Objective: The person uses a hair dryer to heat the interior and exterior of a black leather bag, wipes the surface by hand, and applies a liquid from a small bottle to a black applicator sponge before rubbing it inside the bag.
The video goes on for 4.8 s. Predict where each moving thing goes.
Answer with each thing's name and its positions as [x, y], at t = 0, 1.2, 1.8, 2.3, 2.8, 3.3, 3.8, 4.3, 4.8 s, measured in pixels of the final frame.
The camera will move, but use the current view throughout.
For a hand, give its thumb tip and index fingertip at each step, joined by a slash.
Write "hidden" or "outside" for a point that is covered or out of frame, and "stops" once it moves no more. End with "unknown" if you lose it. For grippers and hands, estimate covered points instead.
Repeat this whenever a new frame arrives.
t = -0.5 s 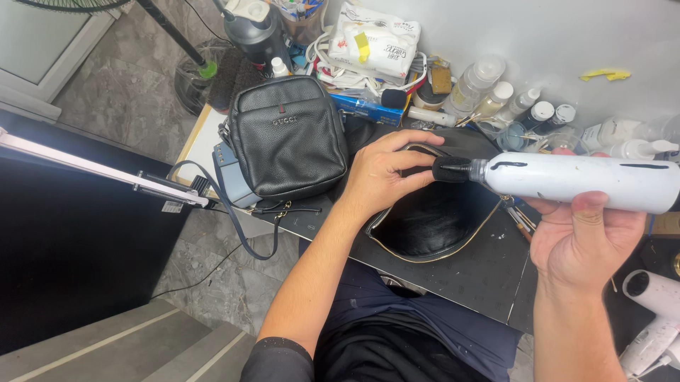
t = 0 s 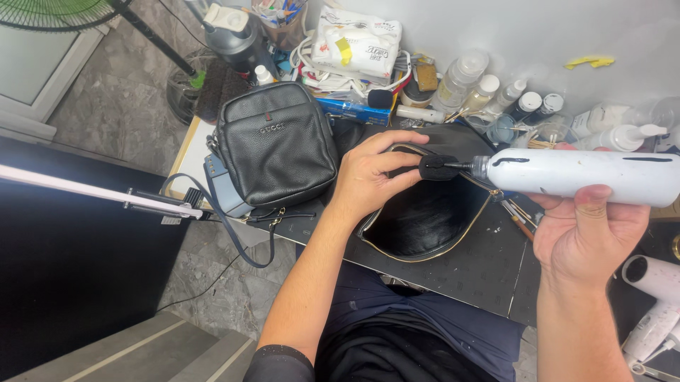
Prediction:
white squeeze bottle with black nozzle: [579, 176] [606, 235] [564, 185] [570, 184] stops
black leather zip pouch: [427, 196] [452, 181] [448, 181] [444, 184] [445, 177] [447, 183] [441, 179] [441, 183] [434, 182]
left hand: [418, 176]/[418, 162] [433, 169]/[433, 151] [427, 170]/[430, 154] [424, 175]/[426, 157] [421, 187]/[425, 159] [392, 182]/[434, 162] [396, 181]/[436, 165] [393, 182]/[436, 166] [396, 183]/[437, 157]
right hand: [599, 183]/[591, 161] [618, 232]/[582, 221] [572, 186]/[530, 180] [511, 220]/[505, 216] [445, 188]/[439, 176] [380, 215]/[388, 209] [408, 202]/[411, 202] [415, 206]/[418, 202] [424, 198]/[427, 199]

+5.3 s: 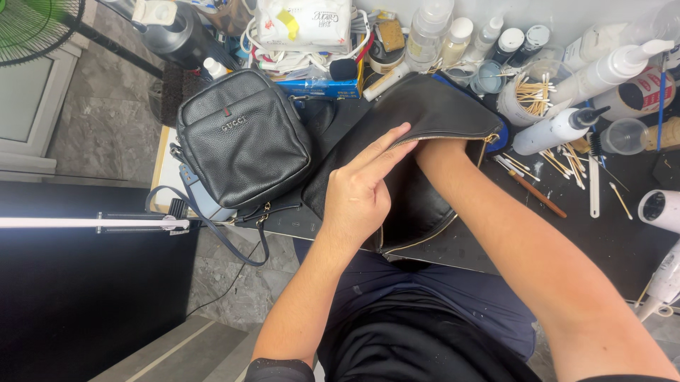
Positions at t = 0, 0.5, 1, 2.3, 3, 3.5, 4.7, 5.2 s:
black applicator sponge: hidden hidden hidden hidden [473, 195] [452, 206] hidden hidden
left hand: [374, 174]/[414, 139] [382, 172]/[421, 138] [386, 179]/[423, 149] [400, 187]/[441, 160] [413, 200]/[449, 181] [433, 203]/[427, 189] [420, 182]/[418, 171] [418, 175]/[415, 166]
right hand: [423, 125]/[427, 122] [418, 197]/[420, 196] [392, 224]/[391, 227] [402, 211]/[401, 209] [472, 204]/[474, 192] [449, 212]/[454, 201] [454, 186]/[464, 184] [429, 204]/[434, 197]

